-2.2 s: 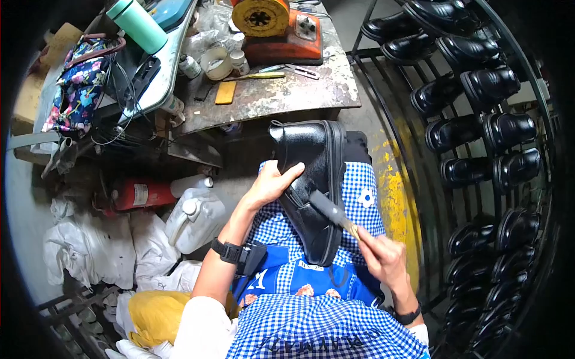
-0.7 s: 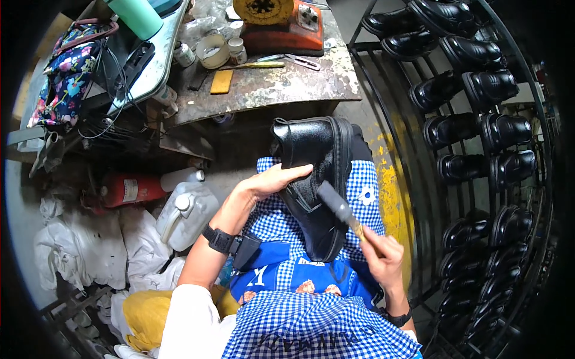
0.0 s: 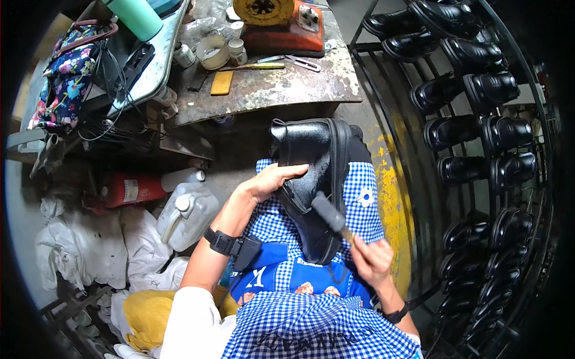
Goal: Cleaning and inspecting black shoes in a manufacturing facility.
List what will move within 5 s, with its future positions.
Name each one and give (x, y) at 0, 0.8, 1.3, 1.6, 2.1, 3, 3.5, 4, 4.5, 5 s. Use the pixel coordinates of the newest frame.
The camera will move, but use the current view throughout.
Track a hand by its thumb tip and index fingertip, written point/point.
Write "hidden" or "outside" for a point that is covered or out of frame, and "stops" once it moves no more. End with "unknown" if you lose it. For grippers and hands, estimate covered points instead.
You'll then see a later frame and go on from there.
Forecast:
wooden-handled brush: (333, 218) (375, 172) (402, 144) (329, 70) (216, 49) (219, 55) stops
black leather shoe: (314, 184) (315, 184) (312, 182) (219, 164) (165, 200) (445, 216) (460, 208) (473, 207) stops
black leather shoe: (464, 169) (464, 169) (464, 169) (464, 169) (464, 169) (464, 169) (464, 169) (464, 169) (464, 169) (454, 191)
left hand: (304, 165)/(313, 170) (304, 161)/(314, 168) (296, 159)/(311, 161) (184, 163)/(207, 151) (141, 224)/(148, 209) (396, 191)/(405, 172) (380, 205)/(388, 197) (374, 204)/(384, 195) stops
right hand: (357, 247)/(358, 237) (379, 212)/(386, 199) (406, 182)/(413, 171) (353, 111)/(356, 85) (217, 56)/(223, 48) (420, 249)/(431, 238) (456, 215)/(457, 218) (441, 193)/(450, 192) (441, 181)/(446, 188) (435, 209)/(428, 199)

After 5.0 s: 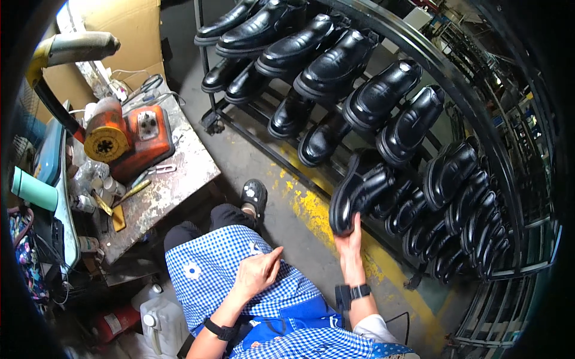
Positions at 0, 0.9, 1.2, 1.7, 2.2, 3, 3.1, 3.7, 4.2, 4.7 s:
black leather shoe: (359, 192) (265, 239) (248, 255) (291, 204) (269, 216) (318, 213) (314, 214) (277, 211) (292, 228) (294, 239)
left hand: (276, 261)/(281, 249) (194, 212)/(218, 197) (201, 223)/(211, 202) (273, 254)/(272, 245) (271, 259)/(269, 254) (270, 250)/(273, 251) (285, 251)/(285, 244) (266, 243)/(265, 235) (271, 241)/(263, 246) (278, 245)/(271, 256)
right hand: (359, 214)/(348, 208) (319, 270)/(316, 238) (319, 265)/(325, 229) (334, 240)/(314, 235) (323, 250)/(311, 234) (348, 248)/(337, 243) (345, 250)/(337, 243) (300, 252)/(305, 236) (303, 256)/(303, 243) (319, 267)/(311, 265)

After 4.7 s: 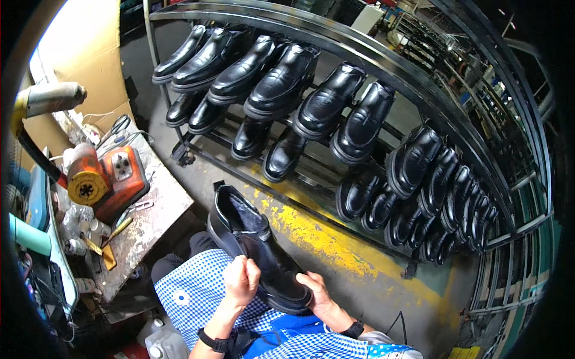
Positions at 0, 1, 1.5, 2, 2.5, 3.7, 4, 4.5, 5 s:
black leather shoe: (258, 251) (326, 174) stops
black leather shoe: (284, 155) (284, 155) (277, 152) (266, 198) (232, 216) (256, 221) (278, 184) (295, 154) (295, 156)
left hand: (252, 261)/(248, 272) (228, 254)/(224, 260) (230, 253)/(226, 261) (225, 253)/(221, 262) (228, 246)/(224, 235) (224, 240)/(205, 219) (238, 250)/(227, 232) (236, 249)/(231, 235) (234, 249)/(233, 236)
right hand: (299, 276)/(291, 275) (336, 186)/(343, 189) (290, 162)/(281, 167) (294, 237)/(288, 239) (276, 262)/(275, 251) (300, 250)/(299, 232) (295, 211)/(300, 205) (303, 166)/(300, 168) (255, 137)/(250, 144)

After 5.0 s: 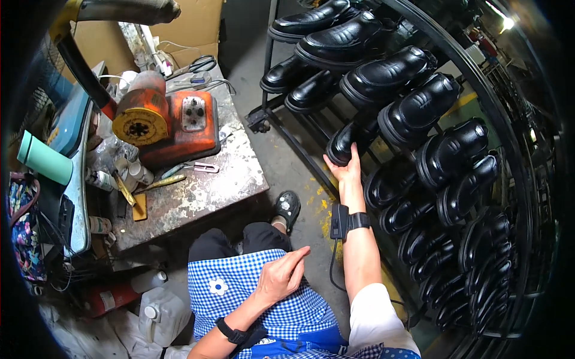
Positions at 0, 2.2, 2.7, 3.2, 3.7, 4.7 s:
black leather shoe: (350, 139) (359, 149) stops
black leather shoe: (313, 92) (313, 92) (309, 92) (315, 125) (293, 195) (291, 227)
left hand: (300, 260)/(306, 248) (287, 257)/(294, 246) (301, 262)/(309, 252) (301, 261)/(308, 253) (270, 255)/(278, 247) (243, 242)/(241, 227)
right hand: (355, 143)/(342, 144) (345, 173)/(333, 177) (305, 95)/(316, 111) (321, 153)/(315, 152) (317, 248)/(345, 222) (333, 268)/(321, 250)

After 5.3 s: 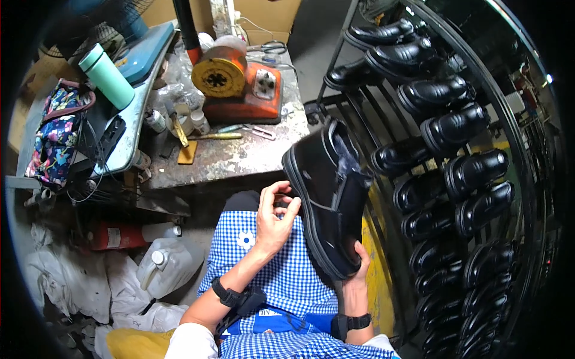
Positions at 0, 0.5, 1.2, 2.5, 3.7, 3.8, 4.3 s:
black leather shoe: (330, 197) (332, 204) (209, 230) (225, 245) stops
left hand: (298, 202)/(287, 184) (310, 201)/(284, 167) (205, 234)/(192, 212) (232, 251)/(198, 219) stops
right hand: (357, 244)/(342, 236) (363, 250)/(343, 240) (230, 218)/(233, 163) (236, 222)/(233, 186) (239, 225)/(239, 188) stops

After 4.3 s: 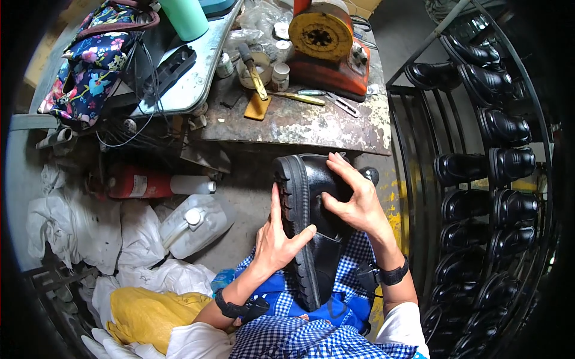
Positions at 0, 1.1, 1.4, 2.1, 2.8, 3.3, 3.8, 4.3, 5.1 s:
wooden-handled brush: (253, 74) (253, 74) (253, 74) (253, 74) (253, 74) (253, 69) (252, 159) (250, 187) (247, 68)
black leather shoe: (311, 224) (311, 224) (311, 224) (312, 224) (304, 218) (235, 213) (249, 211) (253, 219) (233, 221)
right hand: (321, 202)/(333, 163) (326, 201)/(331, 163) (322, 203)/(330, 163) (327, 198)/(334, 166) (384, 137)/(373, 132) (262, 94)/(279, 87) (309, 173)/(306, 161) (308, 180)/(304, 173) (261, 97)/(270, 79)

